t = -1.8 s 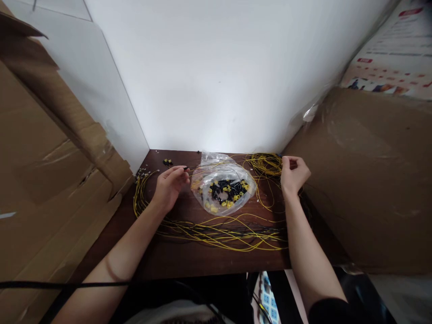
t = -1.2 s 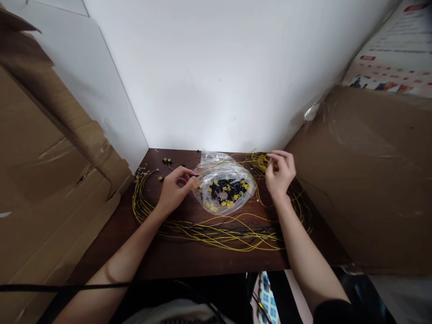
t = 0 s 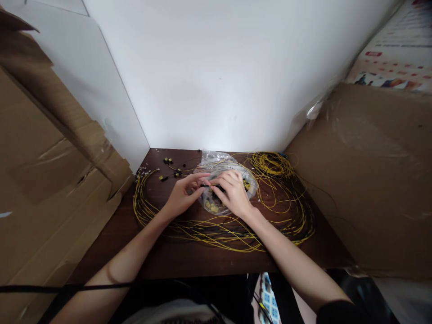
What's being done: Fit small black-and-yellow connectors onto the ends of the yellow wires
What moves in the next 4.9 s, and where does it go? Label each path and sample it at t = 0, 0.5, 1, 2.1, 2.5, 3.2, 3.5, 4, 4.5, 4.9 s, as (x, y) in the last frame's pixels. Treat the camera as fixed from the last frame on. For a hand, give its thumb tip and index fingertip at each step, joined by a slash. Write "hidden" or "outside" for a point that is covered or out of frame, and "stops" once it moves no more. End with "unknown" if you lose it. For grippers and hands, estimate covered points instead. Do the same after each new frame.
small black-and-yellow connector: hidden hidden hidden hidden hidden hidden hidden (225, 200) (221, 191) (214, 184)
left hand: (206, 189)/(210, 176) (207, 188)/(207, 179) (205, 184)/(202, 176) (210, 190)/(208, 187) (201, 180)/(201, 177) (195, 176)/(195, 174) (196, 176)/(196, 174) (198, 178)/(196, 173) (203, 182)/(201, 178) (210, 187)/(207, 183)
right hand: (214, 187)/(210, 185) (213, 189)/(211, 190) (212, 190)/(212, 194) (212, 188)/(211, 189) (230, 189)/(223, 194) (232, 196)/(224, 199) (230, 202)/(225, 202) (229, 203)/(223, 203) (223, 194)/(220, 193) (216, 188)/(217, 183)

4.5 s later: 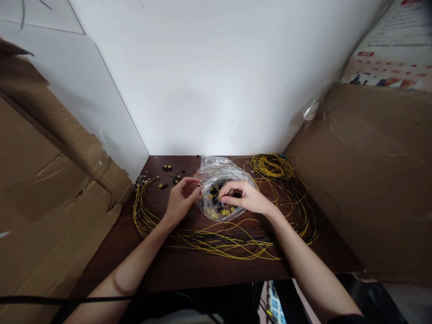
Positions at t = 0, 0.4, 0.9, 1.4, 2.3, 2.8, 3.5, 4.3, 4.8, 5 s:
small black-and-yellow connector: (220, 198) (213, 191) (211, 195) (211, 197) (209, 187) (208, 187) (208, 184) (209, 189) stops
left hand: (203, 189)/(200, 185) (210, 194)/(206, 190) (212, 197)/(209, 197) (212, 200)/(210, 202) (207, 189)/(209, 189) (206, 189)/(210, 190) (206, 189)/(211, 183) (207, 193)/(209, 190) stops
right hand: (222, 201)/(220, 200) (215, 195)/(216, 190) (213, 197)/(212, 196) (212, 201)/(213, 202) (211, 188)/(213, 188) (209, 189)/(210, 192) (213, 185)/(211, 183) (212, 194)/(207, 187) (213, 192)/(208, 191) (210, 193)/(209, 192)

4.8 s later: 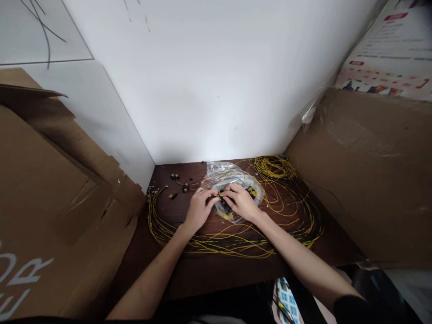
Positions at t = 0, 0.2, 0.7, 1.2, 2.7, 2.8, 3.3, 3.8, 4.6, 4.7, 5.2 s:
thin yellow wire: (240, 175) (240, 174) (237, 175) (238, 176) (237, 177) (237, 176) (237, 176) (237, 176) (237, 177) (237, 177) (226, 180)
small black-and-yellow connector: (219, 195) (219, 196) (214, 193) (215, 192) (215, 194) (215, 193) (215, 192) (215, 192) (214, 195) (212, 194) (188, 180)
left hand: (217, 198)/(220, 194) (217, 198)/(222, 194) (214, 194)/(215, 188) (214, 193)/(216, 190) (217, 197)/(219, 191) (216, 197)/(219, 190) (215, 196)/(216, 186) (215, 197)/(215, 195) (219, 199)/(219, 192) (217, 198)/(216, 192) (192, 181)/(191, 178)
right hand: (224, 198)/(219, 197) (221, 198)/(219, 197) (217, 193)/(217, 191) (218, 192)/(219, 189) (218, 193)/(217, 188) (218, 192)/(217, 188) (221, 192)/(219, 189) (216, 195)/(216, 193) (217, 195)/(214, 197) (217, 197)/(214, 203) (244, 183)/(244, 186)

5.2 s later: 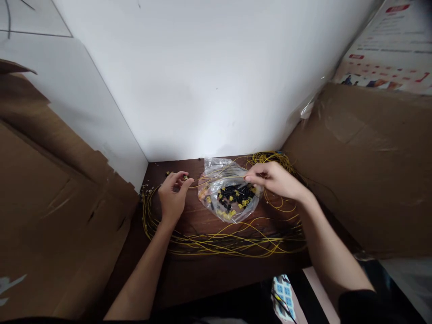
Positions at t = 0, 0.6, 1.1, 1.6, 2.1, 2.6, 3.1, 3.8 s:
thin yellow wire: (226, 177) (232, 168) (250, 157) (237, 167) (236, 162) (236, 162) (233, 163) (226, 159)
small black-and-yellow connector: (185, 178) (179, 185) (172, 184) (181, 186) hidden hidden hidden (186, 184)
left hand: (190, 179)/(189, 176) (189, 182)/(184, 180) (181, 181)/(174, 180) (189, 184)/(184, 182) (200, 186)/(197, 167) (193, 178)/(196, 162) (194, 183)/(197, 177) (189, 173)/(191, 178)
right hand: (246, 179)/(245, 183) (267, 160)/(271, 165) (324, 116)/(330, 126) (281, 147)/(282, 147) (205, 190)/(199, 168) (198, 182)/(198, 178) (201, 182)/(199, 183) (203, 163)/(204, 168)

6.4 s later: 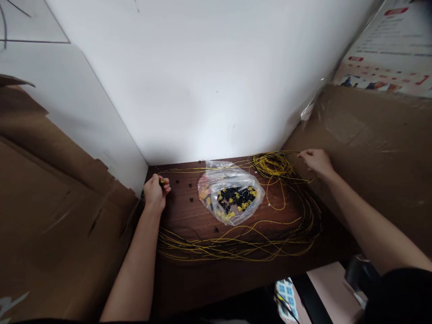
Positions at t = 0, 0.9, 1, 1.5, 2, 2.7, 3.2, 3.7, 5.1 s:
thin yellow wire: (233, 165) (225, 166) (224, 165) (225, 169) stops
bunch of wired black-and-yellow connectors: (163, 184) (187, 188) (188, 187) (178, 192) stops
left hand: (159, 172)/(161, 179) (185, 180)/(186, 183) (187, 182)/(185, 182) (152, 185)/(150, 168) (162, 189)/(167, 182) (163, 185)/(168, 177) (163, 184)/(168, 183) (169, 182)/(169, 183) (176, 176)/(178, 176)
right hand: (298, 153)/(297, 159) (224, 183)/(220, 185) (212, 191)/(209, 193) (192, 237)/(195, 229) (195, 232)/(198, 232) stops

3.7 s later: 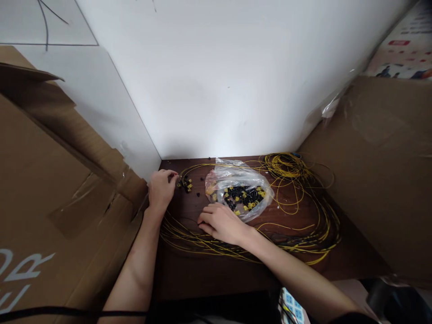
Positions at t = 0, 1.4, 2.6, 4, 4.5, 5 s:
thin black wire: hidden hidden (212, 192) (250, 209) (242, 223) (237, 213)
left hand: (178, 175)/(178, 176) (184, 169)/(186, 170) (216, 180)/(226, 185) (243, 214)/(243, 215) (243, 220)/(246, 217) (235, 205)/(234, 207)
right hand: (201, 226)/(201, 225) (201, 223)/(203, 223) (210, 197)/(208, 197) (263, 211)/(259, 206) (239, 229)/(238, 235) (241, 229)/(239, 231)

